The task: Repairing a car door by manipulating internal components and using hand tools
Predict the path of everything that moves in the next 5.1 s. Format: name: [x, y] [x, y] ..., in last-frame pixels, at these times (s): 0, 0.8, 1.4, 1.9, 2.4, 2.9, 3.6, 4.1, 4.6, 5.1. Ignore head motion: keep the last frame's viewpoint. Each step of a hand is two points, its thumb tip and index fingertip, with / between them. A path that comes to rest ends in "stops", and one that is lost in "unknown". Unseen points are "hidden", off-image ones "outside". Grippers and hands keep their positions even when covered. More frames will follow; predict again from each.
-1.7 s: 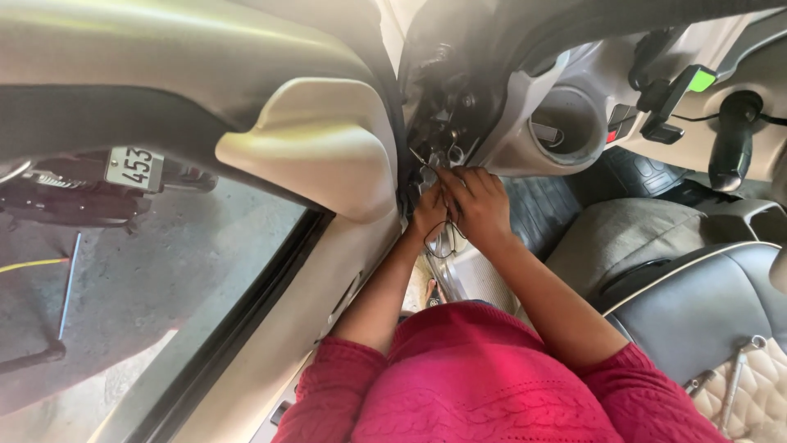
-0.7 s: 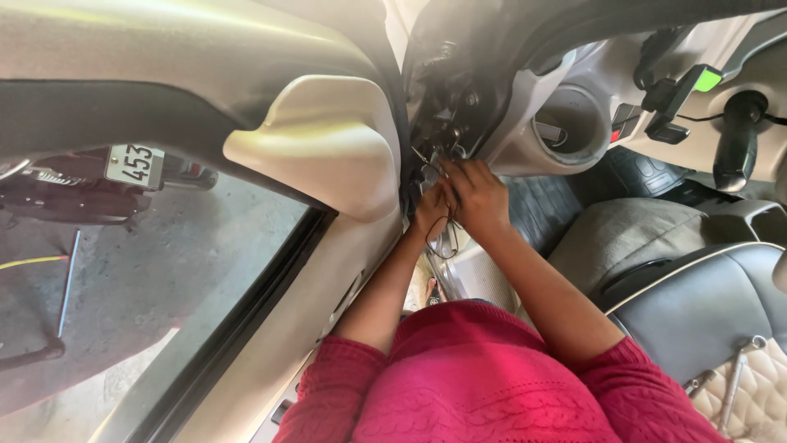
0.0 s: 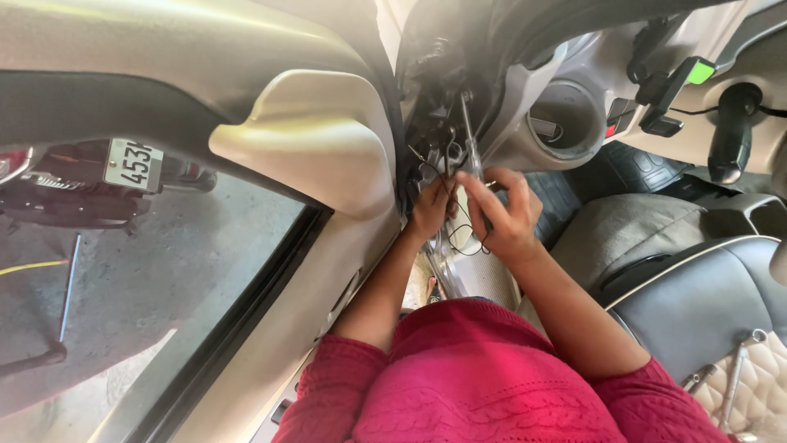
circuit tester probe with black wire and clip: [475, 158] [464, 135] [450, 127] [454, 122] [457, 152] [475, 152] [477, 153] [476, 151] [478, 155] [456, 146]
right hand: [470, 188]/[461, 172] [463, 172]/[454, 154] [445, 166]/[436, 145] [445, 165]/[448, 134] [449, 183]/[449, 157] [472, 189]/[468, 167] [474, 185]/[472, 163] [471, 187]/[469, 165] [468, 188]/[469, 168] [451, 174]/[448, 159]

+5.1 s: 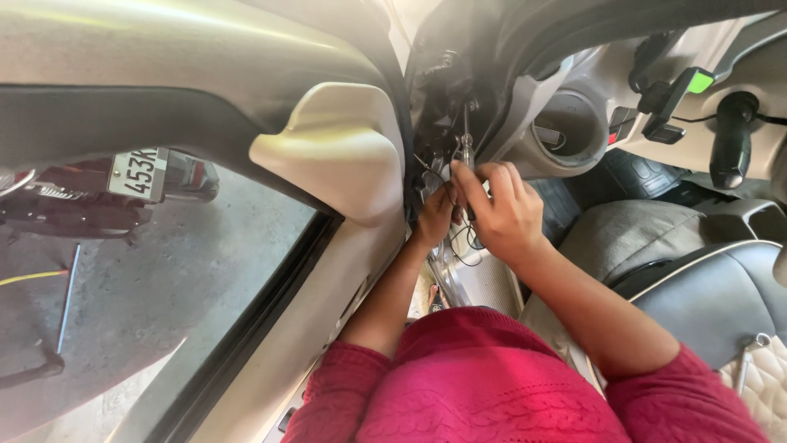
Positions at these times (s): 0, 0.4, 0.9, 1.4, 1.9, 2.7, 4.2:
circuit tester probe with black wire and clip: [467, 153] [455, 152] [454, 148] [453, 145] [448, 143] [517, 210] [513, 351]
silver offset ring wrench: [451, 185] hidden hidden hidden hidden [455, 185] [440, 279]
left hand: [455, 187]/[457, 202] [450, 185]/[454, 202] [447, 187]/[450, 204] [427, 206]/[432, 222] [454, 189]/[457, 204] [457, 186]/[461, 202] [442, 279]/[455, 286]
right hand: [463, 179]/[459, 165] [449, 184]/[441, 171] [454, 179]/[442, 166] [440, 173]/[441, 172] [431, 166]/[432, 162] [519, 238]/[513, 216] [505, 339]/[503, 330]

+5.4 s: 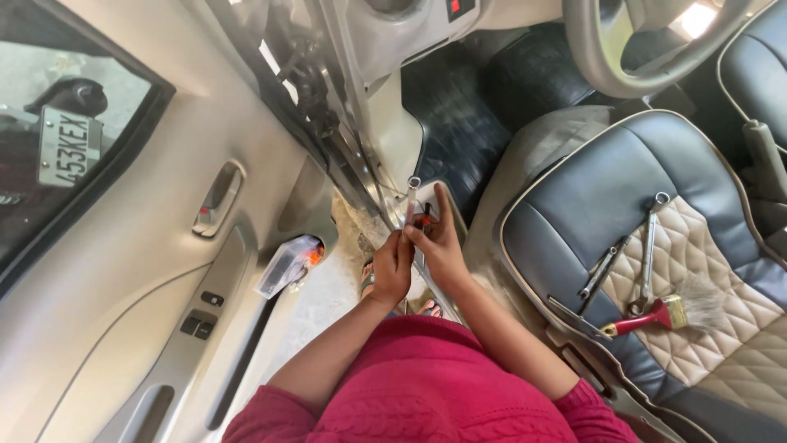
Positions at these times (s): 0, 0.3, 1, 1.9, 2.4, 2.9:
circuit tester probe with black wire and clip: [425, 219] [435, 203] [442, 188] [450, 183] [506, 234] [544, 277]
silver offset ring wrench: [409, 217] [415, 206] [425, 186] [441, 182] [514, 233] [548, 282]
left hand: [405, 233]/[416, 245] [393, 211]/[403, 219] [304, 75]/[318, 75] [398, 130]/[409, 133] [510, 222]/[522, 207] [556, 331]/[582, 321]
right hand: [409, 227]/[443, 185] [414, 210]/[452, 169] [422, 187]/[454, 153] [439, 181]/[466, 153] [518, 227]/[535, 210] [563, 268]/[575, 258]

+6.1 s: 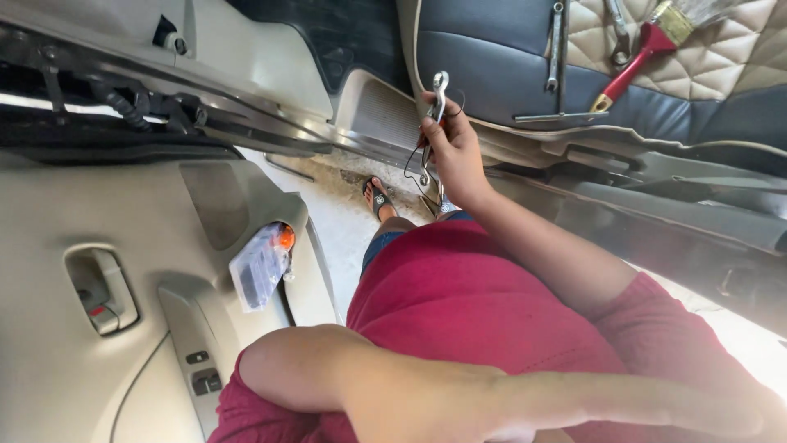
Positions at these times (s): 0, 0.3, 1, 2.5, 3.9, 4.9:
circuit tester probe with black wire and clip: [427, 133] [405, 149] [364, 148] [272, 106] [297, 13] [296, 8]
silver offset ring wrench: [432, 127] [410, 141] [367, 146] [249, 115] [297, 20] [299, 13]
right hand: [427, 119]/[426, 96] [403, 141]/[400, 120] [360, 146]/[354, 127] [244, 136]/[242, 121] [298, 27]/[274, 8] [296, 9]/[282, 9]

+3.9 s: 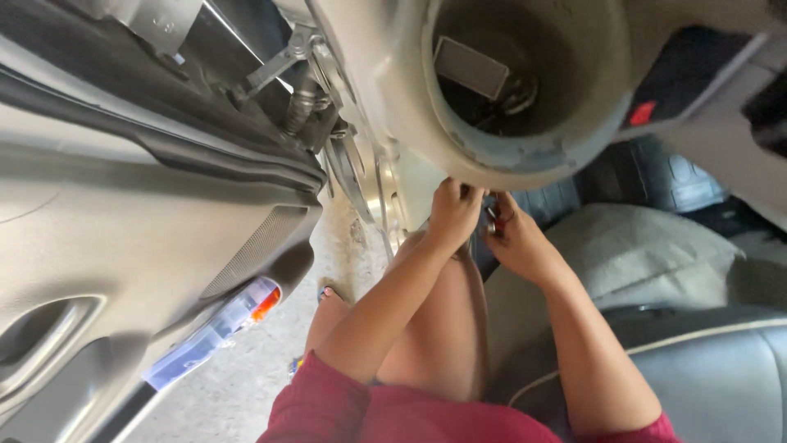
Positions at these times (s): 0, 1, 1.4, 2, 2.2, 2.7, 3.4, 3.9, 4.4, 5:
circuit tester probe with black wire and clip: [494, 220] [500, 219] [501, 226] [486, 234] [483, 233] [480, 238] stops
silver offset ring wrench: [489, 226] [498, 232] [502, 239] [488, 247] hidden hidden hidden hidden hidden hidden
left hand: [479, 181]/[480, 194] [496, 136]/[499, 141] [478, 133]/[483, 126] [477, 132]/[479, 137] [472, 126]/[478, 125] [474, 115]/[480, 119] [431, 122]/[441, 123] [425, 124]/[430, 119] [423, 118]/[429, 112] [423, 119]/[419, 111]
right hand: [483, 229]/[486, 195] [501, 231]/[491, 210] [502, 239]/[486, 212] [488, 250]/[470, 225] [488, 250]/[467, 227] [487, 253]/[463, 231] [484, 256]/[463, 234] [482, 252]/[462, 237] [484, 251]/[465, 228] [477, 253]/[458, 233]

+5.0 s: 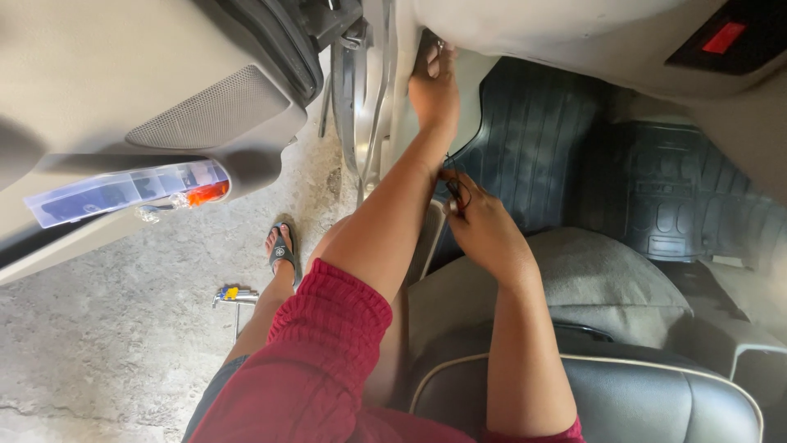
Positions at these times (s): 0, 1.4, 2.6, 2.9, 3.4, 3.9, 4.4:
circuit tester probe with black wire and clip: [454, 192] [501, 205] [483, 203] [479, 184] [475, 195] [486, 184] [537, 182]
silver offset ring wrench: hidden [489, 179] [467, 188] [468, 171] [475, 181] [450, 162] [426, 138]
left hand: [447, 43]/[445, 38] outside/[284, 417] unknown
right hand: [451, 202]/[438, 177] [528, 145]/[525, 127] [481, 153]/[474, 142] [455, 164]/[447, 156] [477, 161]/[472, 146] [481, 175]/[461, 152] [551, 172]/[567, 158]

